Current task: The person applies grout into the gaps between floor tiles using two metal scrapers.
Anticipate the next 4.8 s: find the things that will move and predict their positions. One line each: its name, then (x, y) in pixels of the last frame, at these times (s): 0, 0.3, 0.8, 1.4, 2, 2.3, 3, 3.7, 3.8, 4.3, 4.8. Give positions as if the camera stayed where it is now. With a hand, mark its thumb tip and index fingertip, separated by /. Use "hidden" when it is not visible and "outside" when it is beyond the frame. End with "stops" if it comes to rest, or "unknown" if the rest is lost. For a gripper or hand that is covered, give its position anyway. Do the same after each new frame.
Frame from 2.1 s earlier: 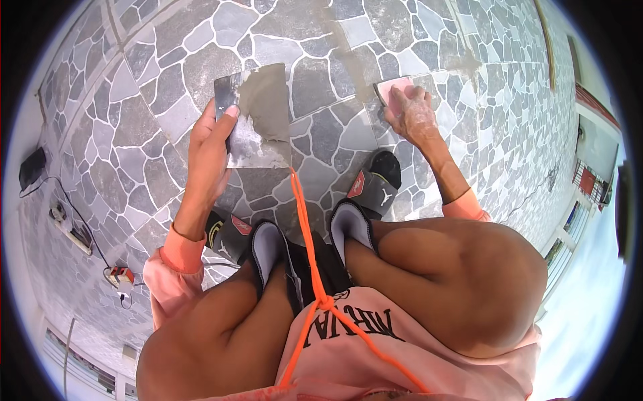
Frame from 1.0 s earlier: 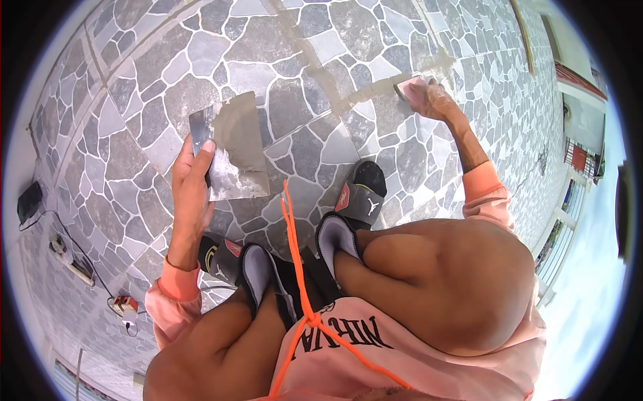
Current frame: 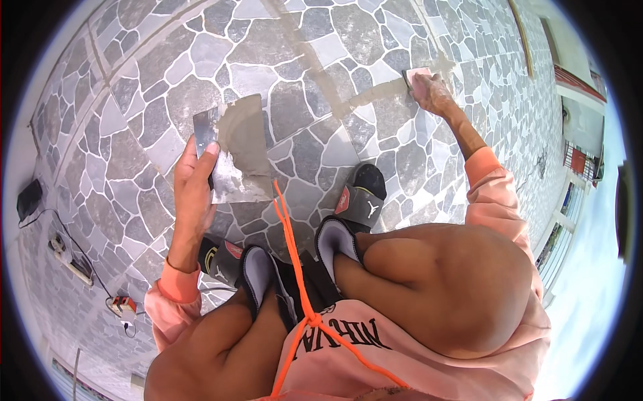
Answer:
wide metal scraper with dark grip: (234, 150) (234, 152) (227, 154) (225, 142) (183, 158) (148, 206) (124, 196) (138, 253) (134, 242) (129, 233) (129, 233)
small pink scraper: (419, 82) (415, 84) (442, 73) (343, 109) (316, 105) (193, 55) (105, 86) (63, 178) (65, 177) (52, 204) (56, 184)
left hand: (210, 144)/(214, 127) (212, 148)/(216, 128) (205, 149)/(209, 130) (204, 137)/(209, 121) (163, 161)/(168, 146) (134, 214)/(133, 198) (115, 207)/(115, 194) (130, 266)/(130, 253) (125, 255)/(124, 243) (123, 244)/(127, 239) (124, 241)/(127, 236)
right hand: (415, 88)/(416, 78) (417, 89)/(420, 81) (442, 69)/(444, 71) (345, 115)/(350, 111) (330, 100)/(320, 103) (207, 44)/(207, 44) (96, 68)/(106, 69) (49, 147)/(56, 180) (49, 151)/(60, 176) (51, 206)/(53, 192) (60, 188)/(52, 179)

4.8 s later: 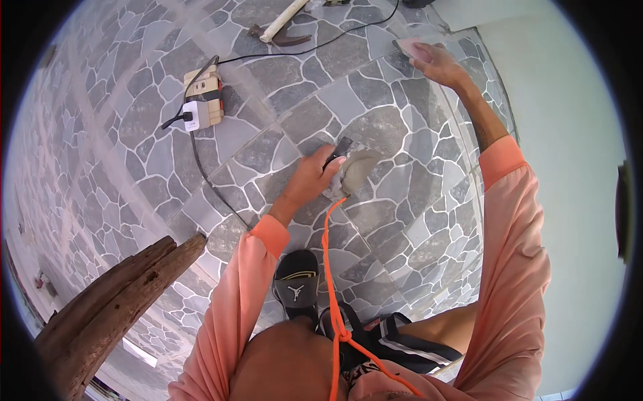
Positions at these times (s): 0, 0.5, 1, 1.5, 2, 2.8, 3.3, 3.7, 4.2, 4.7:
wide metal scraper with dark grip: (352, 170) (353, 171) (351, 166) (346, 163) (343, 163) (327, 138) (295, 117) (295, 69) (317, 97) (269, 143)
small pink scraper: (413, 50) (392, 55) (378, 63) (400, 48) (414, 55) (376, 52) (354, 97) (370, 97) (359, 102) (365, 70)
left hand: (342, 159)/(334, 152) (341, 162)/(333, 153) (340, 159)/(333, 152) (332, 153)/(326, 145) (329, 153)/(322, 149) (312, 132)/(313, 134) (275, 108)/(280, 107) (284, 55)/(275, 47) (305, 79)/(304, 78) (251, 131)/(256, 124)
right hand: (411, 60)/(417, 43) (397, 68)/(396, 53) (379, 90)/(380, 71) (405, 55)/(402, 41) (425, 61)/(418, 54) (380, 62)/(385, 56) (374, 119)/(354, 87) (380, 129)/(372, 93) (378, 127)/(360, 103) (364, 89)/(365, 68)

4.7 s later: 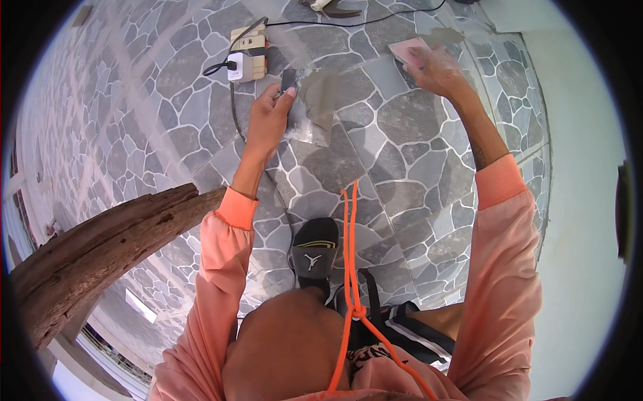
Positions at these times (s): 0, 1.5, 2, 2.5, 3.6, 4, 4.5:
wide metal scraper with dark grip: (309, 105) (279, 113) (282, 121) (273, 125) (263, 149) (271, 223) (259, 234)
small pink scraper: (411, 52) (328, 91) (474, 36) (457, 34) (348, 111) (369, 107) (359, 110)
left hand: (294, 91)/(299, 86) (257, 106)/(267, 100) (261, 110)/(272, 106) (252, 116)/(262, 111) (235, 144)/(246, 137) (242, 222)/(251, 206) (232, 234)/(238, 218)
right hand: (409, 70)/(411, 51) (334, 111)/(337, 95) (472, 35)/(478, 33) (453, 34)/(457, 36) (351, 102)/(348, 106) (364, 102)/(366, 101) (371, 112)/(357, 100)

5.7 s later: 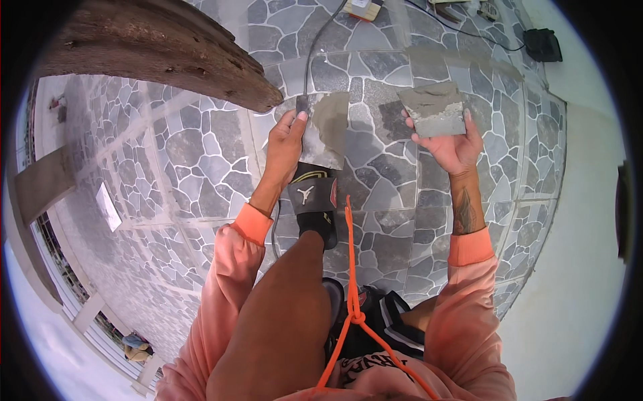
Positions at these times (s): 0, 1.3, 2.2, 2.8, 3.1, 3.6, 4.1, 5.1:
wide metal scraper with dark grip: (323, 129) (323, 79) (348, 40) (349, 52) (354, 54) (370, 60) (385, 72) (391, 80)
small pink scraper: (435, 110) (436, 89) (420, 69) (417, 83) (419, 102) (420, 126) (430, 151) (421, 191)
left hand: (304, 116)/(313, 113) (308, 65)/(313, 70) (333, 23)/(339, 28) (332, 35)/(339, 40) (341, 37)/(347, 41) (354, 41)/(360, 47) (372, 50)/(377, 55) (378, 56)/(383, 62)
right hand: (471, 111)/(425, 93) (452, 101)/(440, 89) (436, 87)/(422, 68) (437, 100)/(424, 82) (438, 123)/(425, 101) (431, 141)/(426, 125) (431, 165)/(430, 149) (425, 205)/(425, 191)

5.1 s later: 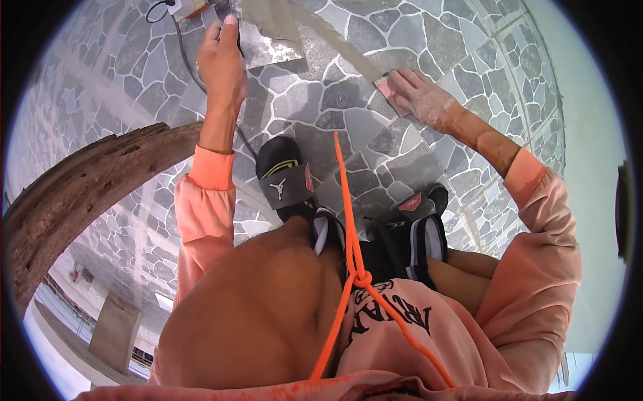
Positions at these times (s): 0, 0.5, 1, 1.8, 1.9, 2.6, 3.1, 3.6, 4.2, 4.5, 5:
wide metal scraper with dark grip: (263, 28) (268, 29) (270, 29) (268, 32) (266, 31) (271, 32) (256, 28) (191, 38) (234, 19) (254, 16) (301, 36)
small pink scraper: (394, 93) (396, 90) (406, 110) (405, 95) (396, 96) (409, 112) (389, 73) (378, 78) (365, 83) (403, 116) (466, 146)
left hand: (229, 24)/(242, 22) (234, 19)/(239, 36) (234, 23)/(245, 20) (235, 24)/(246, 21) (232, 22)/(243, 24) (234, 24)/(247, 22) (219, 21)/(231, 20) (153, 45)/(168, 41) (189, 13)/(204, 7) (206, 5)/(221, 1) (266, 21)/(278, 19)
right hand: (408, 102)/(398, 89) (405, 104)/(398, 87) (414, 121)/(403, 104) (416, 106)/(405, 86) (417, 110)/(406, 89) (426, 125)/(416, 103) (402, 97)/(394, 74) (273, 23)/(270, 9) (374, 99)/(373, 85) (408, 140)/(406, 125) (477, 135)/(471, 140)

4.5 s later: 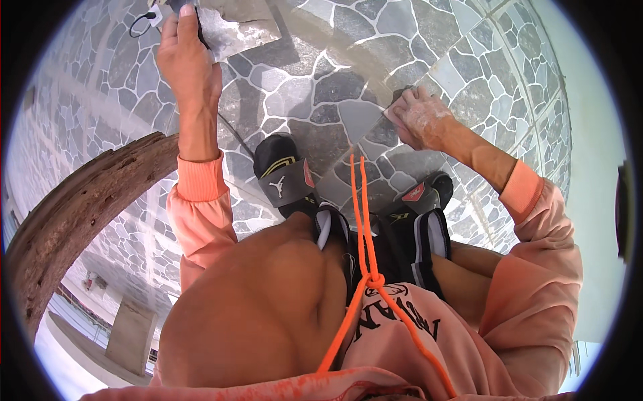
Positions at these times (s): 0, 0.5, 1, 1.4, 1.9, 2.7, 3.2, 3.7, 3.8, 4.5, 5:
wide metal scraper with dark grip: (233, 19) (283, 32) (314, 33) (307, 44) (318, 72) (345, 120) (374, 160) (380, 148) (372, 146) (361, 140) (364, 124)
small pink scraper: (399, 104) (466, 132) (504, 105) (513, 53) (486, 29) (462, 44) (456, 46) (454, 62) (463, 49) (486, 11) (500, 27)
left hand: (183, 15)/(198, 9) (245, 22)/(258, 19) (289, 17)/(298, 18) (276, 36)/(287, 34) (284, 66)/(297, 59) (317, 110)/(323, 102) (352, 157)/(354, 144) (357, 139)/(360, 127) (350, 135)/(352, 123) (339, 135)/(343, 128) (340, 119)/(343, 109)
right hand: (406, 129)/(403, 113) (476, 119)/(471, 125) (529, 98)/(501, 90) (528, 59)/(508, 47) (491, 41)/(484, 22) (469, 48)/(468, 41) (464, 52)/(461, 41) (453, 73)/(448, 63) (473, 65)/(465, 60) (488, 15)/(490, 12) (498, 27)/(502, 26)

